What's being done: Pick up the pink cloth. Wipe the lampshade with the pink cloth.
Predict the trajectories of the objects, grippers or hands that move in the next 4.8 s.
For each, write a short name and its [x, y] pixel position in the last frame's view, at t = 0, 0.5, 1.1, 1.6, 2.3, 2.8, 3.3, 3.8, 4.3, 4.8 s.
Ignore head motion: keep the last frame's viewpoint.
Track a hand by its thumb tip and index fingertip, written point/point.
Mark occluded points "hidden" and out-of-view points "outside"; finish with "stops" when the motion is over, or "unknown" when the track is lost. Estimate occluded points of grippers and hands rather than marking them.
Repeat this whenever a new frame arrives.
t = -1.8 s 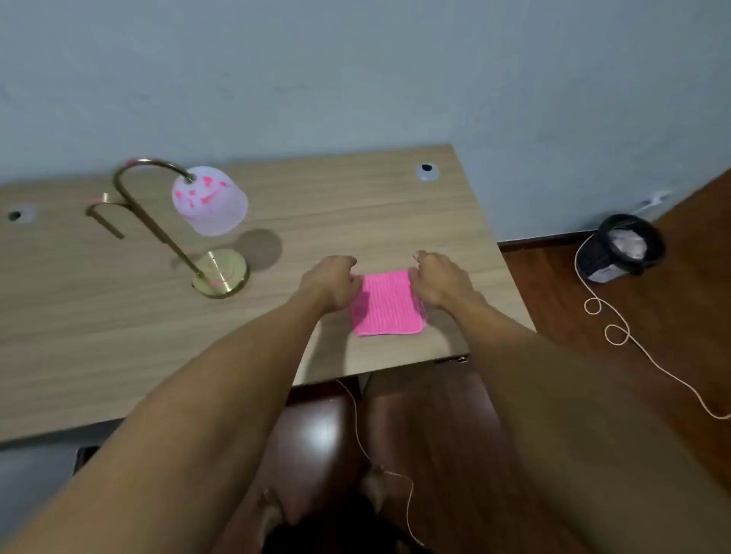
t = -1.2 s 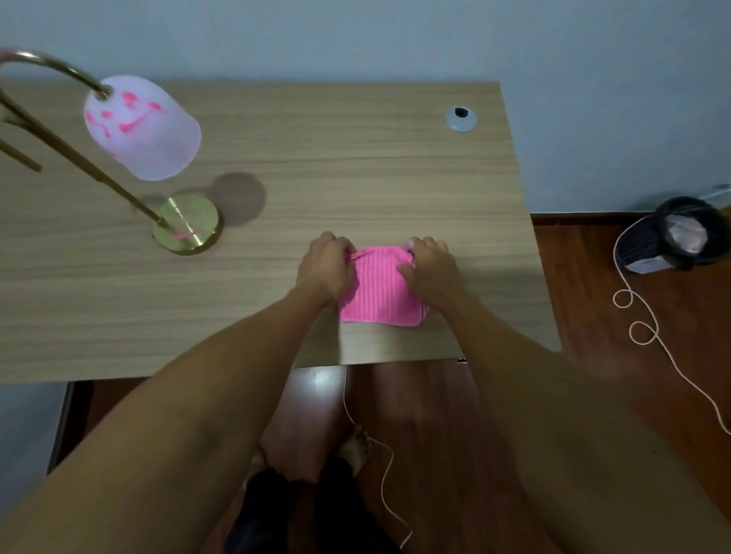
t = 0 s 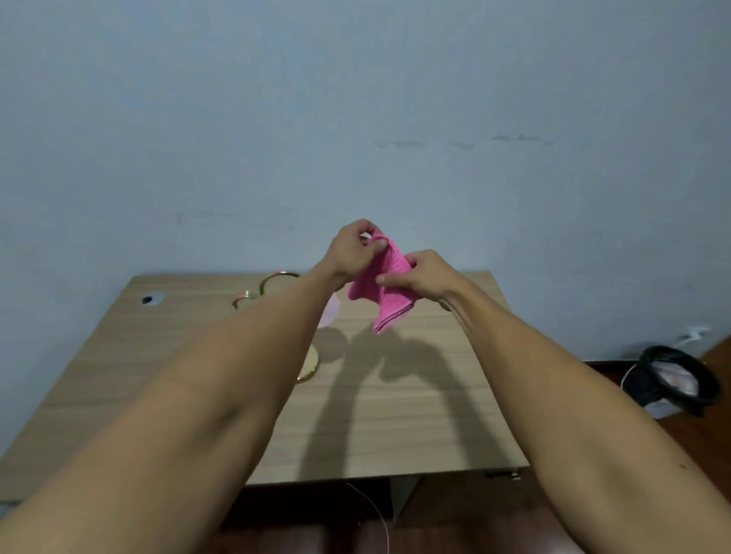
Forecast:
pink cloth: [385, 281] [365, 268] [303, 294] [304, 290] [325, 297] [319, 297] [318, 290] [290, 303] [286, 301] [286, 308]
left hand: [381, 244]/[379, 242] [271, 255]/[274, 250] [270, 286]/[268, 294] stops
right hand: [382, 284]/[394, 286] [378, 265]/[365, 278] [304, 301]/[321, 278] [300, 300]/[325, 280] [316, 294]/[330, 296] [306, 293]/[330, 287] [309, 290]/[328, 282] [289, 328]/[307, 298] [282, 324]/[290, 292] [288, 335]/[291, 300]

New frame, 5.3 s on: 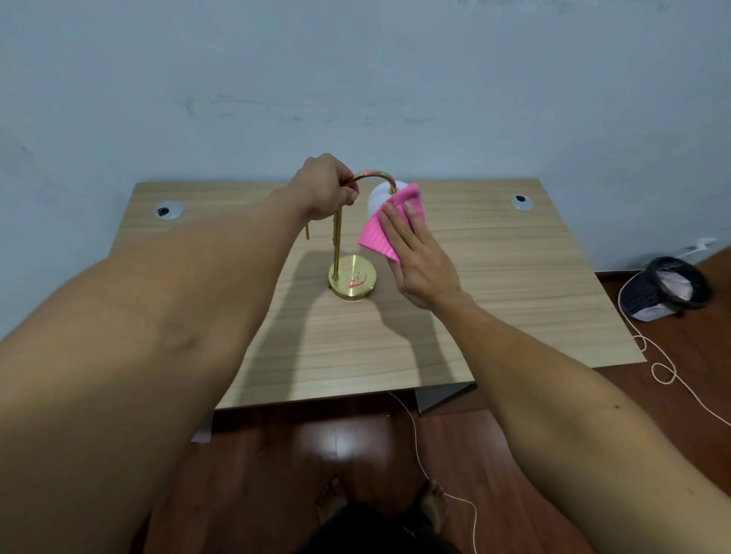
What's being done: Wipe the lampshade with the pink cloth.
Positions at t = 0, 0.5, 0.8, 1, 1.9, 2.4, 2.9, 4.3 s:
pink cloth: [391, 222] [388, 217] [390, 227] [382, 217] [406, 190] [398, 297] [394, 207] [378, 144]
left hand: [348, 197]/[353, 200] [349, 197]/[354, 201] [349, 197]/[353, 200] [349, 196]/[353, 199] [348, 195]/[353, 198] [349, 197]/[354, 199] [350, 196]/[354, 198] [321, 235]/[302, 215]
right hand: [389, 251]/[389, 212] [390, 244]/[392, 207] [391, 258]/[385, 220] [375, 247]/[374, 209] [399, 202]/[401, 173] [416, 267]/[414, 267] [383, 227]/[401, 196] [370, 150]/[373, 150]

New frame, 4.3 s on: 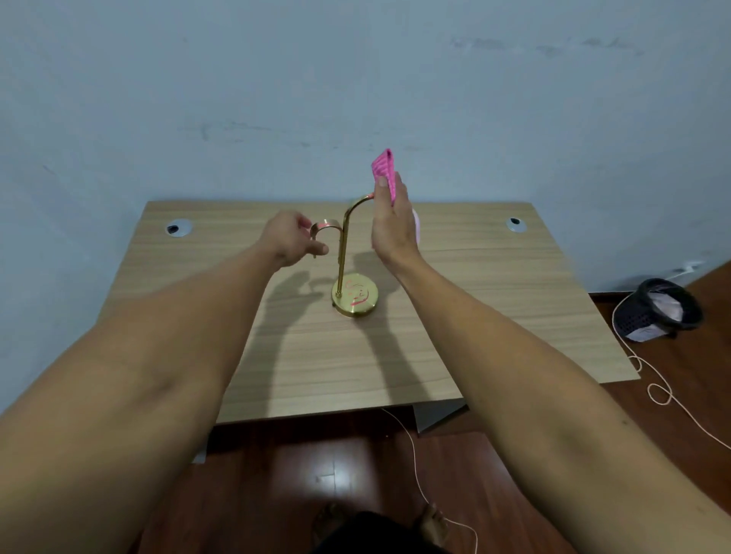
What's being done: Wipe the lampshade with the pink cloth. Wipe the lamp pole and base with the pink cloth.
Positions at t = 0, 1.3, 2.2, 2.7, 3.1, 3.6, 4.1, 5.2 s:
pink cloth: [385, 170] [358, 214] [352, 200] [329, 236] [323, 240] [321, 237] [362, 263] [361, 210]
left hand: [329, 253]/[311, 234] [319, 246]/[321, 245] [318, 251]/[321, 248] [316, 257]/[319, 256] [310, 259]/[315, 259] [314, 261]/[319, 257] [322, 256]/[320, 254] [319, 252]/[322, 252]
right hand: [378, 176]/[380, 176] [350, 236]/[352, 203] [343, 217]/[351, 188] [325, 251]/[330, 223] [317, 255]/[312, 232] [320, 252]/[319, 230] [364, 253]/[361, 249] [352, 227]/[358, 199]

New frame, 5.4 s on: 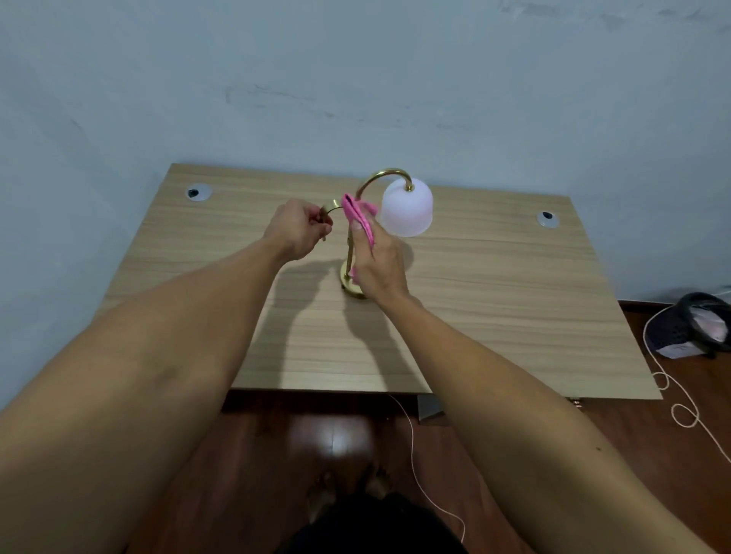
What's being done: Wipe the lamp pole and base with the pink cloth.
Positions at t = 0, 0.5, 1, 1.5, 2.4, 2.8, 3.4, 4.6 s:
pink cloth: [360, 218] [394, 275] [375, 258] [373, 257] [365, 277] [366, 279] [370, 266] [370, 273]
left hand: [327, 229]/[330, 229] [340, 241]/[322, 245] [356, 234]/[356, 239] stops
right hand: [357, 221]/[344, 205] [402, 249]/[390, 268] [352, 260]/[356, 257] [362, 272]/[354, 255] [361, 295]/[351, 284] [363, 295]/[353, 285] [365, 278]/[361, 278] [353, 285]/[355, 275]

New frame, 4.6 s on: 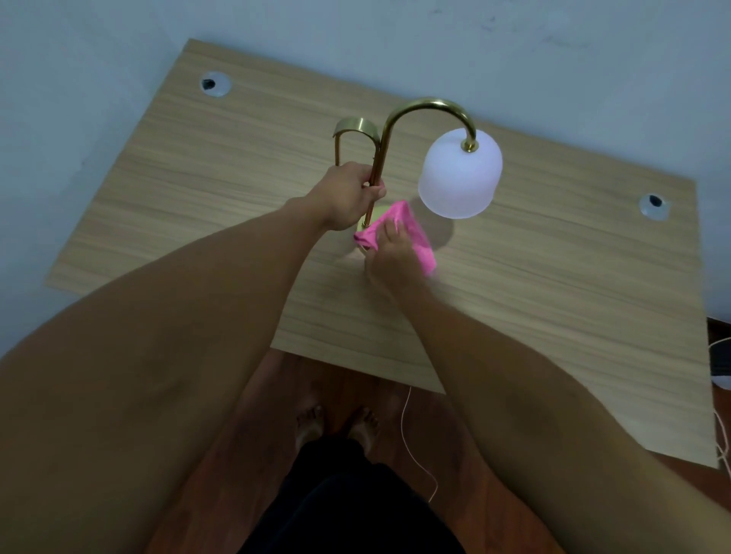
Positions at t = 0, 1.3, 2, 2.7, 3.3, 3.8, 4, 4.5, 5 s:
pink cloth: [399, 232] [398, 211] [410, 260] [383, 258] [381, 259] [395, 255] [367, 256] [423, 245] [349, 256]
right hand: [374, 244]/[381, 230] [383, 219]/[379, 211] [393, 282]/[386, 252] [360, 265]/[389, 254] [368, 283]/[359, 250] [380, 248]/[394, 232] [339, 275]/[362, 254] [410, 260]/[422, 234] [335, 282]/[339, 258]

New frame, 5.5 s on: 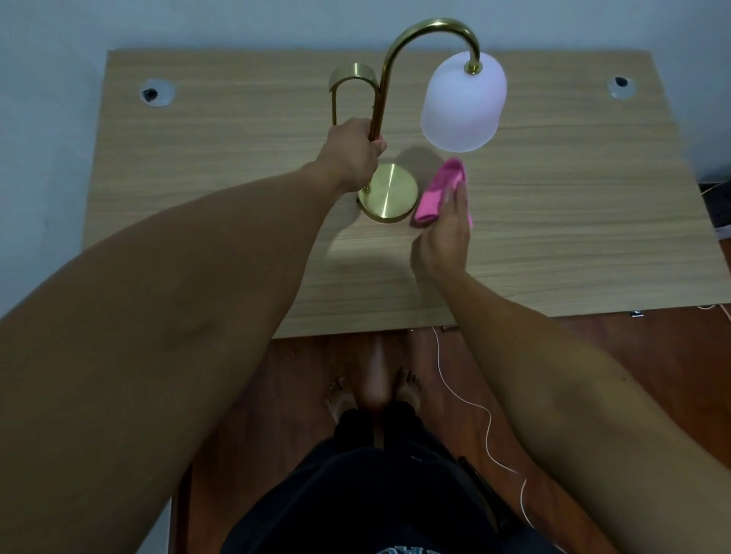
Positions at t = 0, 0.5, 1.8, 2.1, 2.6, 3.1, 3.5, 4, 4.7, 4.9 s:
pink cloth: [443, 192] [392, 214] [378, 220] [374, 226] [394, 213] [401, 201] [382, 212] [380, 213] [330, 231] [371, 203]
right hand: [446, 220]/[451, 181] [379, 237]/[385, 208] [366, 244]/[367, 221] [389, 208]/[376, 212] [386, 209]/[406, 176] [396, 203]/[397, 193] [382, 232]/[386, 203] [389, 242]/[380, 222] [338, 243]/[341, 220] [371, 219]/[375, 204]

